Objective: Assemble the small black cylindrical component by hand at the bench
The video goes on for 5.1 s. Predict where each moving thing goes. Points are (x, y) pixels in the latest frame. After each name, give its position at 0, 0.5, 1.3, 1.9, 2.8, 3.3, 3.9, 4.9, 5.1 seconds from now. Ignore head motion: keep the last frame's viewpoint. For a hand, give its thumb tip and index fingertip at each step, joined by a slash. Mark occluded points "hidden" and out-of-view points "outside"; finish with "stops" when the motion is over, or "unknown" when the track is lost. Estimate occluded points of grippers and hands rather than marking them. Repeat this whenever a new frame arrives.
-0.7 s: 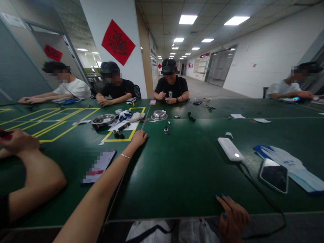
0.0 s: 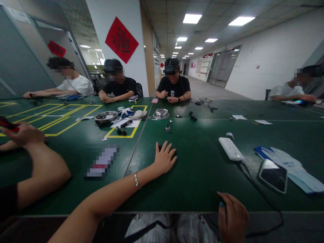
left hand: (177, 158)/(177, 151) (175, 157)/(178, 153) (175, 156)/(178, 152) (175, 156)/(178, 152) (175, 155)/(178, 151) (173, 151)/(175, 151) (172, 146)/(173, 145) (174, 152)/(174, 147) (174, 153)/(174, 147)
right hand: (221, 206)/(219, 195) (222, 154)/(224, 149) (238, 150)/(250, 150) (246, 144)/(260, 147) (180, 144)/(179, 136) (179, 150)/(176, 144) (175, 154)/(174, 146) (175, 155)/(173, 150) (175, 155)/(173, 152)

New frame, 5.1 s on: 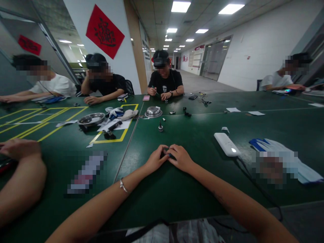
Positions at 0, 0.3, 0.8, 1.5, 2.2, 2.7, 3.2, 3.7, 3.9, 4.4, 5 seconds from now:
left hand: (168, 155)/(168, 149) (169, 156)/(168, 148) (163, 152)/(163, 148) (164, 151)/(164, 148) (165, 157)/(166, 144) (167, 159)/(168, 144) (167, 158)/(168, 145) (167, 160)/(169, 144) (168, 158)/(173, 152) (149, 135)/(152, 131) (118, 128)/(114, 123)
right hand: (170, 158)/(167, 154) (172, 154)/(169, 151) (173, 151)/(172, 154) (174, 153)/(171, 149) (171, 153)/(167, 149) (169, 155)/(165, 151) (168, 154)/(168, 145) (171, 152)/(171, 144) (176, 147)/(174, 141) (177, 146)/(174, 142) (175, 147)/(172, 143)

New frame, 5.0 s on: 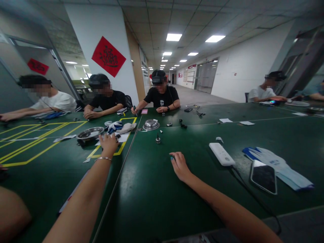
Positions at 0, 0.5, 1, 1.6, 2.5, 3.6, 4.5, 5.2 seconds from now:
left hand: (118, 142)/(114, 137) (109, 150)/(110, 145) (127, 150)/(127, 149) (167, 169)/(165, 157) (164, 172)/(161, 157) (164, 173)/(162, 158) (122, 145)/(122, 141) (105, 152)/(103, 147)
right hand: (173, 158)/(170, 154) (174, 158)/(171, 154) (175, 158)/(172, 153) (172, 164)/(170, 155) (172, 162)/(169, 156) (165, 168)/(166, 156) (172, 161)/(170, 153) (171, 161)/(169, 154)

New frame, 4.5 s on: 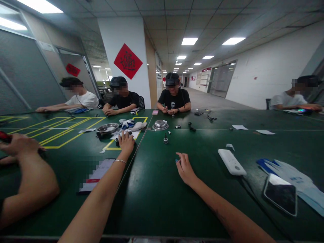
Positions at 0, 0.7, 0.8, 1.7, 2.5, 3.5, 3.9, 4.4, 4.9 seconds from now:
small black cylindrical component: (118, 142) hidden hidden hidden hidden (171, 164) (168, 165) stops
left hand: (133, 141)/(133, 137) (118, 146)/(117, 140) (119, 144)/(118, 141) (122, 146)/(123, 145) (135, 149)/(131, 148) (171, 161)/(169, 149) (168, 170)/(166, 156) (170, 178)/(170, 172) (169, 171)/(171, 168)
right hand: (177, 161)/(176, 153) (177, 161)/(176, 154) (177, 161)/(175, 155) (176, 164)/(174, 159) (176, 164)/(174, 159) (176, 168)/(172, 158) (174, 169)/(171, 163) (174, 165)/(171, 163) (175, 164)/(171, 158)

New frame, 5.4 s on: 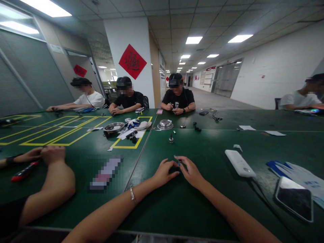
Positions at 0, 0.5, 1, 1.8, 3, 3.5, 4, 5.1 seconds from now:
small black cylindrical component: (174, 169) (172, 168) (171, 169) (171, 168) (155, 150) (126, 143) hidden hidden
left hand: (177, 173)/(178, 167) (177, 172)/(175, 168) (177, 171)/(174, 169) (176, 173)/(177, 160) (156, 153)/(157, 152) (127, 142)/(123, 138) unknown
right hand: (181, 165)/(177, 159) (179, 168)/(175, 166) (178, 169)/(173, 165) (177, 169)/(173, 164) (184, 162)/(181, 155) (182, 165)/(179, 158) stops

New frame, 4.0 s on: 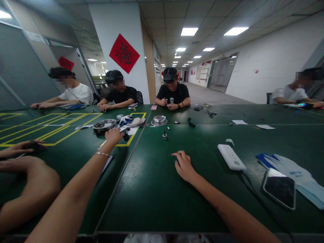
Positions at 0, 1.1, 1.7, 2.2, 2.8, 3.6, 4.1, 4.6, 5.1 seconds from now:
small black cylindrical component: hidden hidden hidden (169, 160) (165, 163) (166, 164) (165, 164) (159, 148) hidden
right hand: (177, 162)/(172, 155) (176, 163)/(171, 156) (180, 159)/(178, 151) (173, 165)/(172, 157) (174, 165)/(170, 162) (170, 164)/(165, 157) (169, 165)/(170, 151) (177, 158)/(175, 148) (176, 159)/(175, 150)

